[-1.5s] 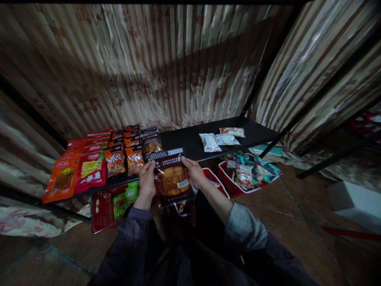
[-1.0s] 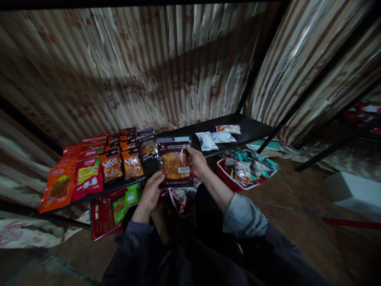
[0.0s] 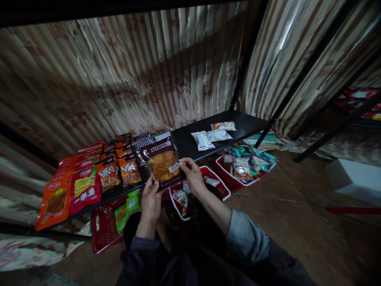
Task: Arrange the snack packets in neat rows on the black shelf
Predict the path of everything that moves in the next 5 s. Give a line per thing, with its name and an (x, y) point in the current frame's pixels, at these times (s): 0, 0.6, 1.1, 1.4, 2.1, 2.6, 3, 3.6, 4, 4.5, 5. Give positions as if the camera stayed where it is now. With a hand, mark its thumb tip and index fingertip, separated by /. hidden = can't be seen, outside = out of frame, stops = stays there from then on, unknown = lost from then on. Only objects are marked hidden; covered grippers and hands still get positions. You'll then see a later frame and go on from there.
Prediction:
dark brown potato-slice snack packet: (161, 162) (164, 166) (156, 162) (156, 163) (163, 171) (160, 179) (161, 180) (161, 168) (155, 164) (154, 162) (161, 167)
left hand: (159, 180)/(155, 173) (160, 183)/(156, 177) (154, 180)/(148, 173) (162, 182)/(156, 172) (149, 171)/(146, 167) (144, 166)/(142, 167) (142, 163)/(139, 165) (152, 175)/(153, 173) (144, 171)/(145, 172) (149, 174)/(147, 168) (161, 188)/(152, 172)
right hand: (179, 163)/(181, 164) (178, 162)/(179, 163) (169, 169)/(163, 161) (161, 175)/(160, 160) (174, 169)/(170, 169) (172, 174)/(168, 173) (172, 177)/(168, 176) (171, 165)/(168, 164) (171, 171)/(168, 167) (171, 175)/(171, 167) (178, 180)/(177, 172)

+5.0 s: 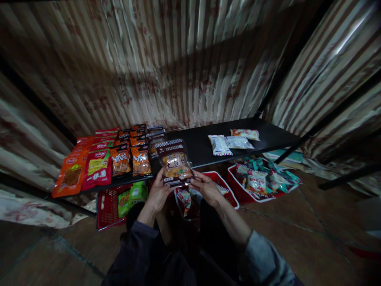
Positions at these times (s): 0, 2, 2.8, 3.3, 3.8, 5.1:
dark brown potato-slice snack packet: (175, 164) (159, 146) (160, 148) (160, 149) (160, 150) (157, 152)
left hand: (172, 186)/(165, 167) (163, 167)/(158, 159) (166, 163)/(163, 154) (164, 161)/(161, 153) (164, 162)/(161, 153) (168, 176)/(169, 163)
right hand: (190, 181)/(190, 173) (171, 156)/(172, 154) (173, 157)/(172, 152) (169, 146)/(169, 143) unknown

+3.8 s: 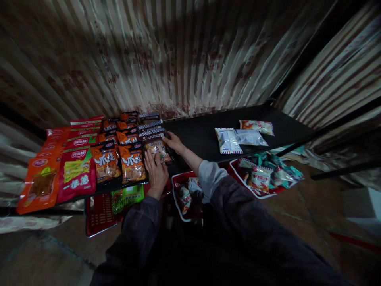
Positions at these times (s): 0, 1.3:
left hand: (162, 164)/(158, 153) (168, 183)/(169, 168)

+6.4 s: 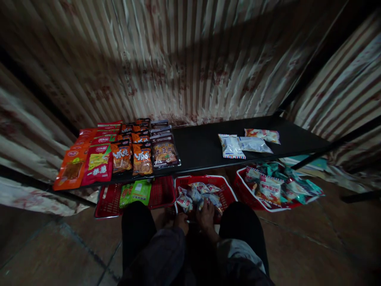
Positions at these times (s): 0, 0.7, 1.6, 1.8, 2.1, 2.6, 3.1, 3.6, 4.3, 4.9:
left hand: (187, 221)/(190, 220) (151, 170)/(150, 159) (157, 165)/(153, 156) (165, 165)/(161, 155) (165, 159)/(158, 150) (163, 152)/(154, 146) (163, 152)/(155, 145) (163, 151)/(155, 145) stops
right hand: (200, 209)/(204, 199) (174, 152)/(178, 142) (175, 153)/(177, 145) (175, 151)/(178, 144) (173, 145)/(178, 141) (172, 145)/(174, 140) (173, 145)/(174, 143) stops

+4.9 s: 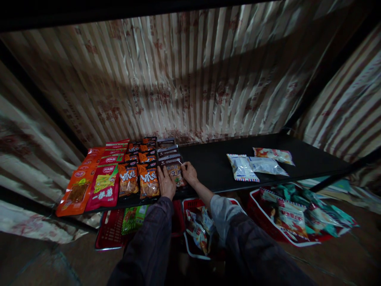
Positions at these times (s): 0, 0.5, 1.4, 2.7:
left hand: (170, 175)/(165, 167) (158, 195)/(155, 182) (156, 194)/(151, 182) (164, 200)/(162, 187)
right hand: (184, 165)/(182, 166) (175, 181)/(173, 170) (174, 182)/(174, 171) (174, 186)/(175, 173)

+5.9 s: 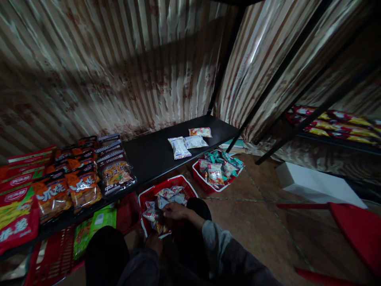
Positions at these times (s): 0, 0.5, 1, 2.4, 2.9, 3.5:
small white snack packet with striped ends: (179, 148) (176, 146) (166, 158) (157, 194) (150, 181) (150, 201)
right hand: (165, 217)/(164, 217) (173, 158)/(175, 148) (168, 172)/(167, 159) (161, 174)/(163, 175) (149, 194)/(151, 179) (153, 197)/(152, 194)

